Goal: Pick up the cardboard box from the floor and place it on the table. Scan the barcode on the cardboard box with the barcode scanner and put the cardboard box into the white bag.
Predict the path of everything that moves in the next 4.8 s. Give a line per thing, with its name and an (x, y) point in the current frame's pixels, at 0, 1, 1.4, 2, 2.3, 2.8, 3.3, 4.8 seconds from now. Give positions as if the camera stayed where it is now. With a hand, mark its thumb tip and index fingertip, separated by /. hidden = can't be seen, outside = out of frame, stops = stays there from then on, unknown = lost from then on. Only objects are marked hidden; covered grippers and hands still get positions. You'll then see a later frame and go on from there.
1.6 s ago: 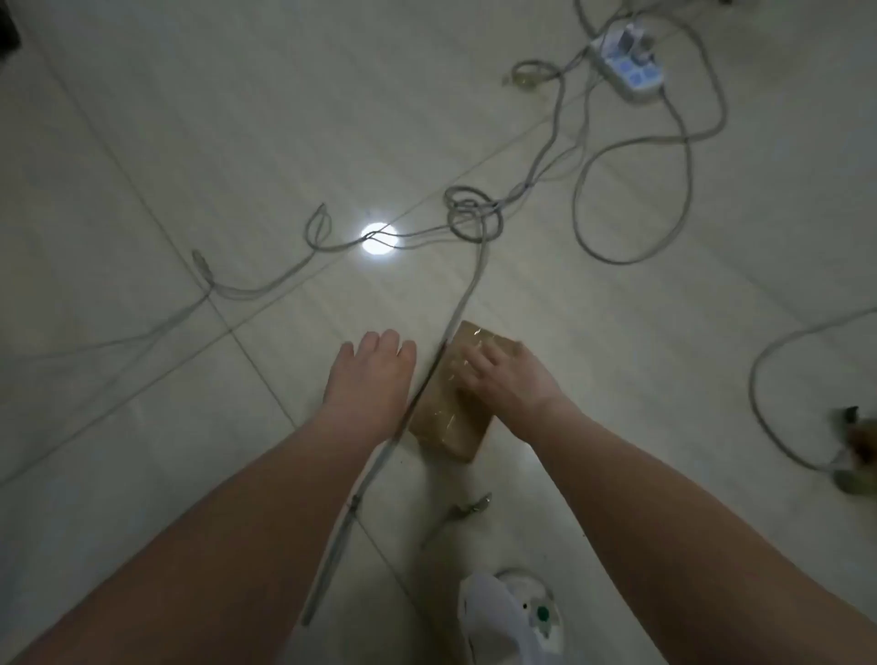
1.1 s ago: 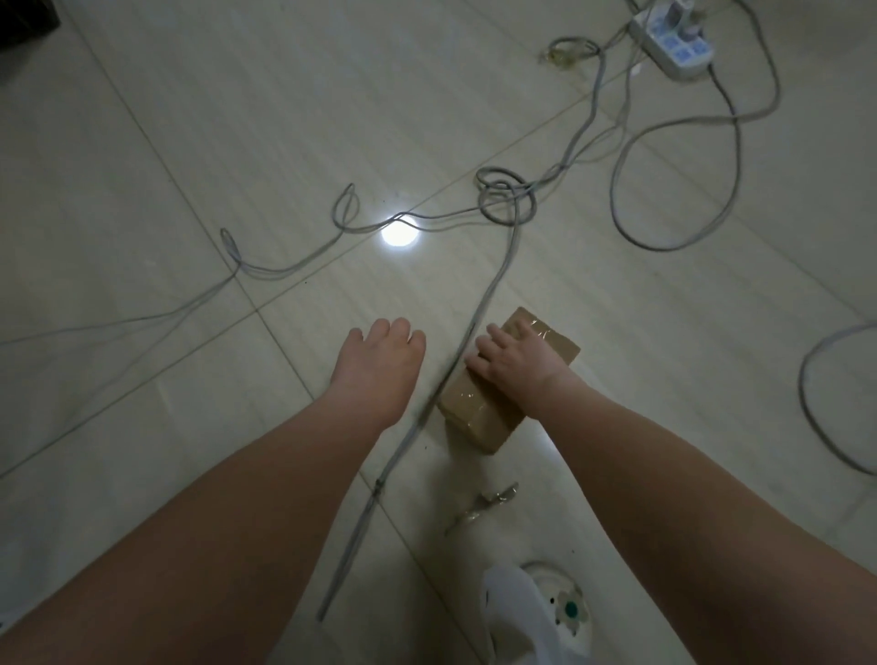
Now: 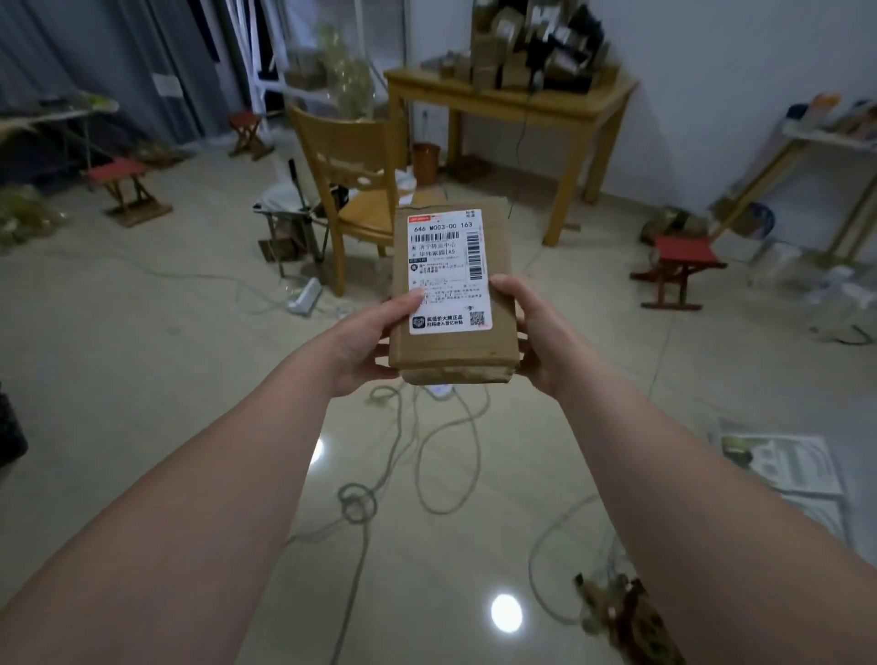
small cardboard box with white and red label: (454, 291) (617, 97) (630, 88) (631, 54) (593, 51) (556, 38) (534, 29) (484, 11)
left hand: (436, 298)/(430, 309) (595, 61)/(561, 86) (617, 53)/(588, 102) (616, 50)/(601, 62) (584, 54)/(574, 51) (545, 54)/(535, 22) (522, 38)/(522, 11) (473, 10)/(476, 21)
right hand: (488, 283)/(477, 300) (614, 124)/(659, 78) (643, 119)/(655, 61) (644, 54)/(654, 44) (616, 41)/(614, 54) (573, 27)/(570, 43) (543, 21)/(542, 41) (524, 60)/(529, 65)

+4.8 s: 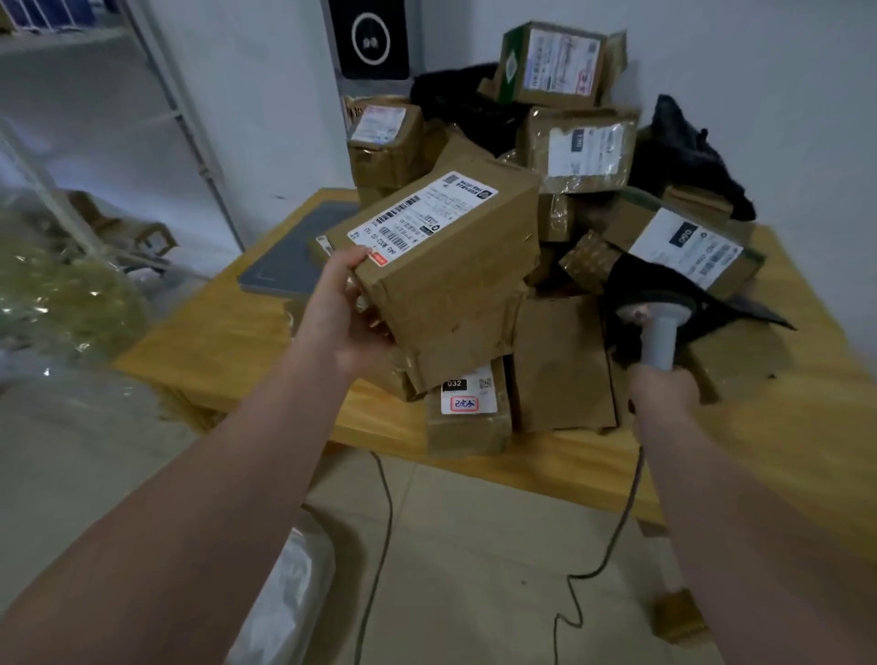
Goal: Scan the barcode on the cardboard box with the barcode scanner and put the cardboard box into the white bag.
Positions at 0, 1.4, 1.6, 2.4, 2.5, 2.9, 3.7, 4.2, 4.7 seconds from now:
small cardboard box with white and red label: (436, 247) (221, 249) (197, 277) (168, 336) (165, 343) (156, 366) (149, 611) (241, 604) (241, 604)
grey and black barcode scanner: (659, 329) (291, 152) (264, 180) (186, 270) (180, 275) (167, 291) (199, 461) (224, 498) (223, 342)
left hand: (377, 249)/(398, 269) (188, 262)/(167, 270) (156, 284)/(153, 293) (93, 339)/(97, 351) (87, 347)/(90, 359) (70, 375)/(77, 384) (97, 595)/(98, 632) (149, 604)/(156, 610) (161, 398)/(174, 401)
right hand: (632, 374)/(643, 375) (267, 180)/(277, 177) (242, 205)/(247, 198) (149, 284)/(171, 291) (142, 290)/(162, 295) (131, 306)/(149, 310) (170, 479)/(180, 482) (198, 516)/(212, 515) (181, 347)/(199, 365)

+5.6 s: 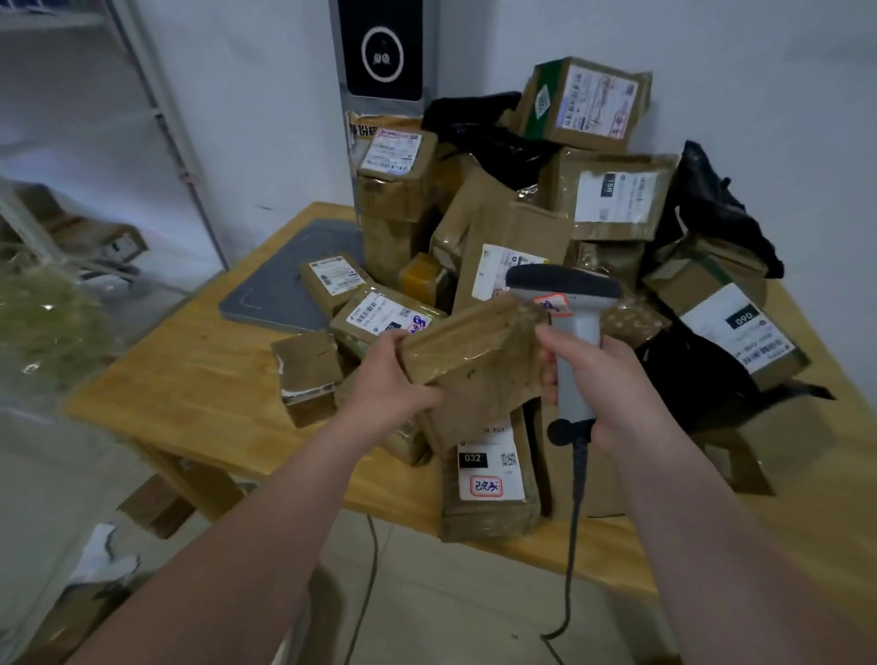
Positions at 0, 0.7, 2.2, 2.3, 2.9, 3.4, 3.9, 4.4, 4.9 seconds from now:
grey and black barcode scanner: (571, 329) (542, 348) (354, 380) (341, 384) (206, 443) (130, 569) (191, 651) outside (158, 604)
taped cardboard box with handwritten number: (473, 367) (427, 391) (291, 424) (280, 429) (169, 509) outside outside outside outside
left hand: (443, 391)/(415, 328) (339, 351)/(362, 368) (210, 404)/(214, 408) (200, 408)/(201, 413) (81, 490)/(97, 481) outside outside outside outside
right hand: (534, 327)/(539, 336) (506, 345)/(513, 347) (329, 415)/(349, 399) (317, 420)/(338, 404) (190, 488)/(208, 465) (112, 604)/(124, 589) outside outside (145, 636)/(163, 634)

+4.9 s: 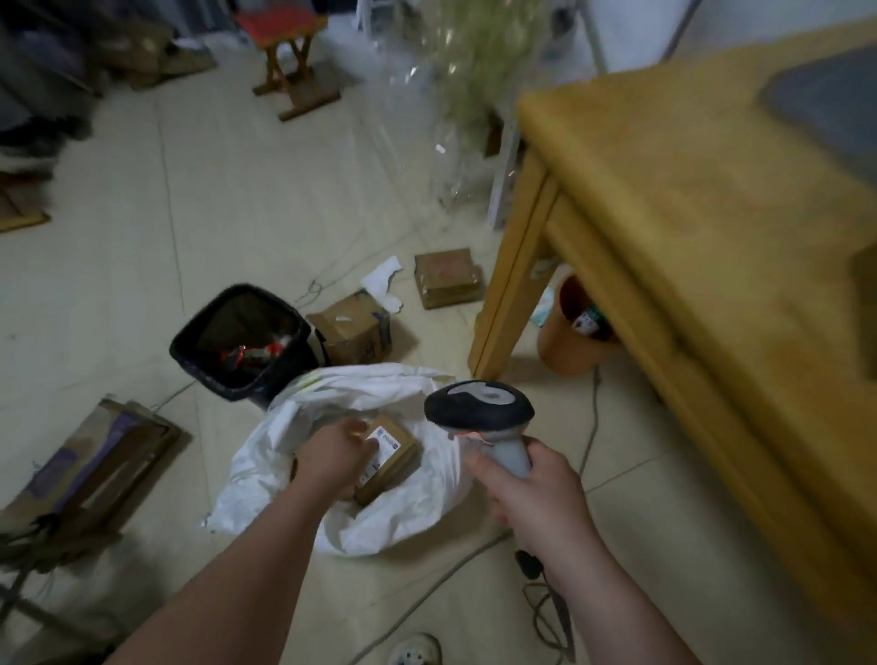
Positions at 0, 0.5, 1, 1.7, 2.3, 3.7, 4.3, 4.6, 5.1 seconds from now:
grey and black barcode scanner: (493, 426) hidden hidden hidden hidden (860, 467) (484, 479) (483, 466) (457, 452)
flat cardboard box with yellow-marked label: hidden hidden hidden hidden hidden (424, 360) (371, 474) (405, 445) (412, 468)
left hand: (372, 437)/(368, 429) (862, 245)/(839, 233) unknown
right hand: (465, 451)/(479, 465) outside unknown

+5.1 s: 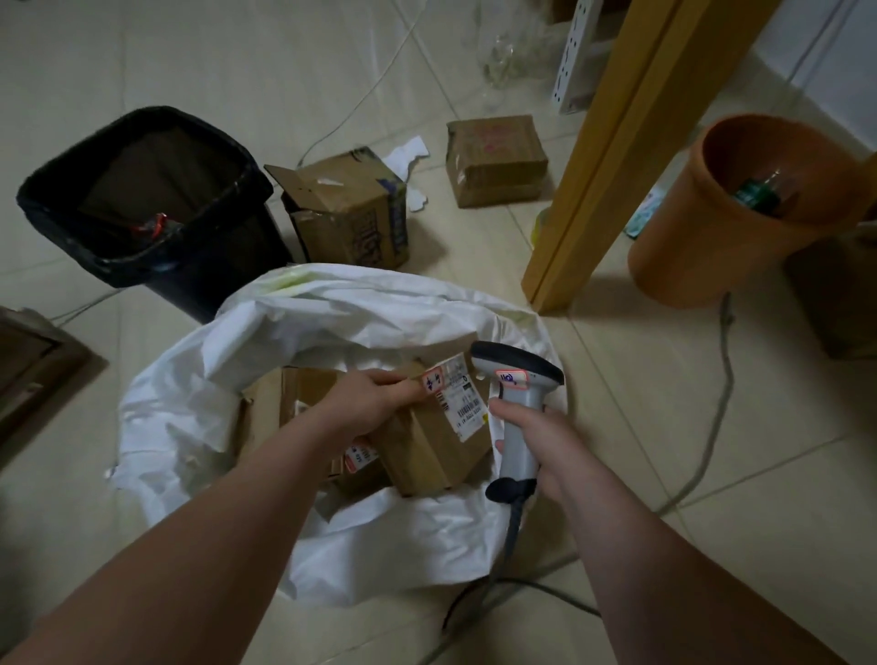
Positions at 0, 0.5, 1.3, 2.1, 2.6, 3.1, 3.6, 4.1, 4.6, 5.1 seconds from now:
grey and black barcode scanner: (518, 402) (602, 288) hidden hidden hidden hidden hidden hidden hidden hidden
flat cardboard box with yellow-marked label: (432, 425) (423, 361) (441, 420) stops
white woven bag: (343, 428) (370, 405) hidden hidden hidden hidden hidden hidden hidden hidden
left hand: (431, 384)/(417, 380) (439, 393)/(413, 335) (390, 157)/(411, 155) unknown
right hand: (483, 402)/(495, 406) (559, 306)/(574, 301) unknown

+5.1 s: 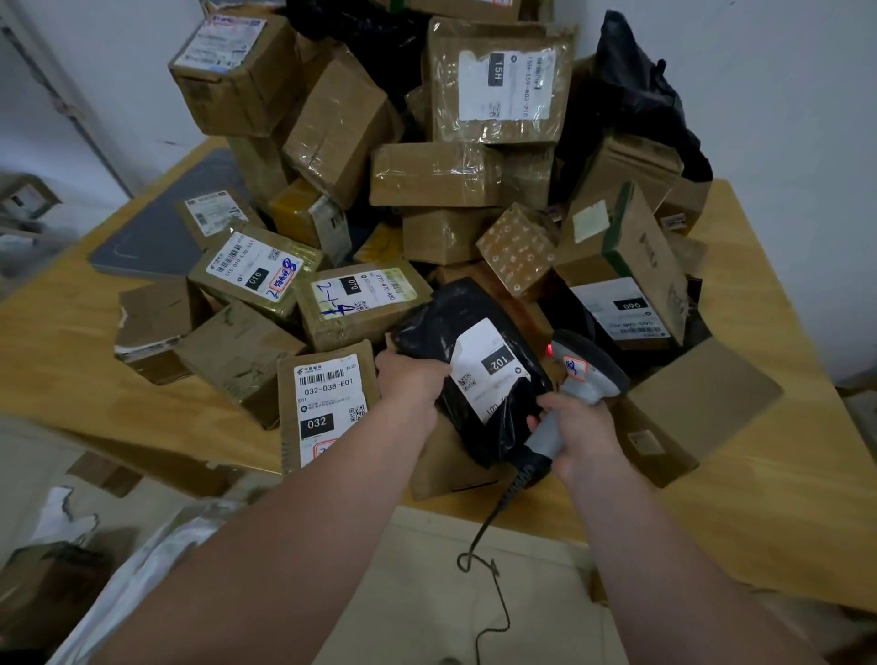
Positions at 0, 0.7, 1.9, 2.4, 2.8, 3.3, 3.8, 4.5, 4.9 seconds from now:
grey and black barcode scanner: (575, 392) (567, 356) (400, 356) (380, 342) (390, 320) (340, 289) (219, 335) outside (117, 578)
black plastic mailer with 102 label: (476, 370) (432, 324) (311, 379) (288, 350) (271, 290) (195, 293) (58, 362) outside outside
left hand: (453, 368)/(416, 353) (407, 331)/(357, 261) (297, 355)/(227, 333) (319, 356)/(315, 371) (286, 301)/(263, 275) (157, 286)/(179, 246) (13, 341)/(60, 299) outside outside/(8, 646)
right hand: (530, 400)/(547, 387) (535, 348)/(543, 338) (360, 347)/(358, 351) (338, 347)/(350, 334) (348, 316)/(355, 312) (302, 321)/(320, 323) (174, 372)/(205, 377) outside (92, 606)/(109, 607)

